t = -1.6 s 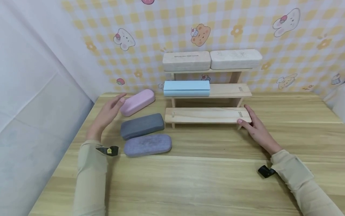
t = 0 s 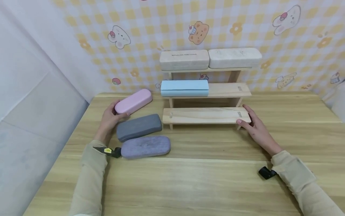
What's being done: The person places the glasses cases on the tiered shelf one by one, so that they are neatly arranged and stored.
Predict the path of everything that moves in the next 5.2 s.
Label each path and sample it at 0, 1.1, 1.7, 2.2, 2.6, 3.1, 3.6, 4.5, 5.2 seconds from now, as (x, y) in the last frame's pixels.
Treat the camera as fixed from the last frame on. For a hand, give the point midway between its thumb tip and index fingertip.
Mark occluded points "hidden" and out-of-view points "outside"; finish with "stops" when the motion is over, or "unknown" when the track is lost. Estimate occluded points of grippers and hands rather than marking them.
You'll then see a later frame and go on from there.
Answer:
pink glasses case: (134, 102) (134, 103) (128, 101) (122, 91) (124, 85) (141, 72) (182, 71) (229, 81) (234, 83)
left hand: (120, 106) (121, 107) (117, 106) (108, 98) (107, 91) (123, 79) (161, 73) (212, 79) (220, 80)

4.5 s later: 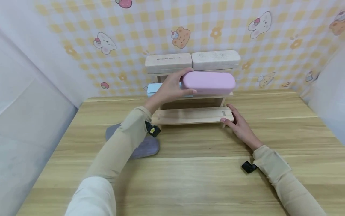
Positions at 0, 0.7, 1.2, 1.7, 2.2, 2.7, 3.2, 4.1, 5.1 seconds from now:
pink glasses case: (209, 83) (215, 84) stops
left hand: (194, 81) (202, 81) (203, 81) (203, 84) (202, 86) (202, 85) (202, 85) (201, 84) (195, 101)

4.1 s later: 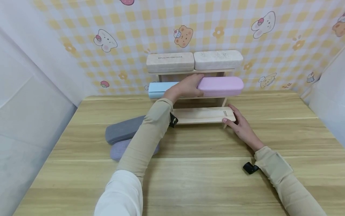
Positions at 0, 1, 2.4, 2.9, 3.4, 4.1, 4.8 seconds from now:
left hand: (203, 84) (198, 101) (110, 126) (108, 125) (115, 128) stops

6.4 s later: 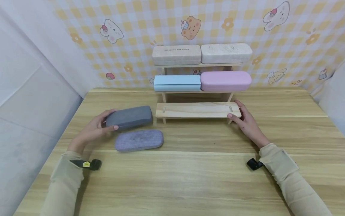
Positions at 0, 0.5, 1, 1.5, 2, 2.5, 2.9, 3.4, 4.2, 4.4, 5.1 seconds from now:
dark gray glasses case: (129, 118) (130, 115) (137, 112) (151, 106) (165, 105) (174, 108) stops
left hand: (115, 118) (116, 116) (121, 113) (136, 106) (151, 105) (160, 107) (161, 106) (162, 105) (161, 105) (160, 104) (158, 104)

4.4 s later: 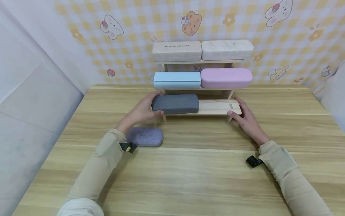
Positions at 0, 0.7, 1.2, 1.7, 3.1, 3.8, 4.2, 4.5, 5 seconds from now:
purple glasses case: (141, 137) (141, 137) (141, 137) (141, 137) (140, 136) (142, 138) (144, 133) (150, 128) (165, 123)
left hand: (160, 101) (158, 101) (132, 114) (127, 130) (126, 137) (128, 137) (130, 133) (135, 131) (148, 126)
right hand: (232, 104) (231, 104) (232, 104) (232, 103) (231, 103) (233, 102) (235, 101) (238, 100) (248, 98)

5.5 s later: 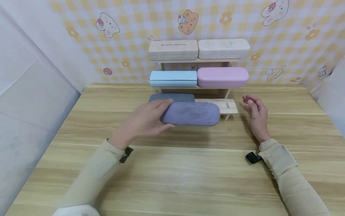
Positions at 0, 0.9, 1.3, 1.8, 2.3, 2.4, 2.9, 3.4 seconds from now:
purple glasses case: (190, 113) (212, 104) (215, 101) (222, 102) (219, 103) (219, 103) (219, 103) hidden
left hand: (171, 115) (197, 105) (202, 102) (208, 102) stops

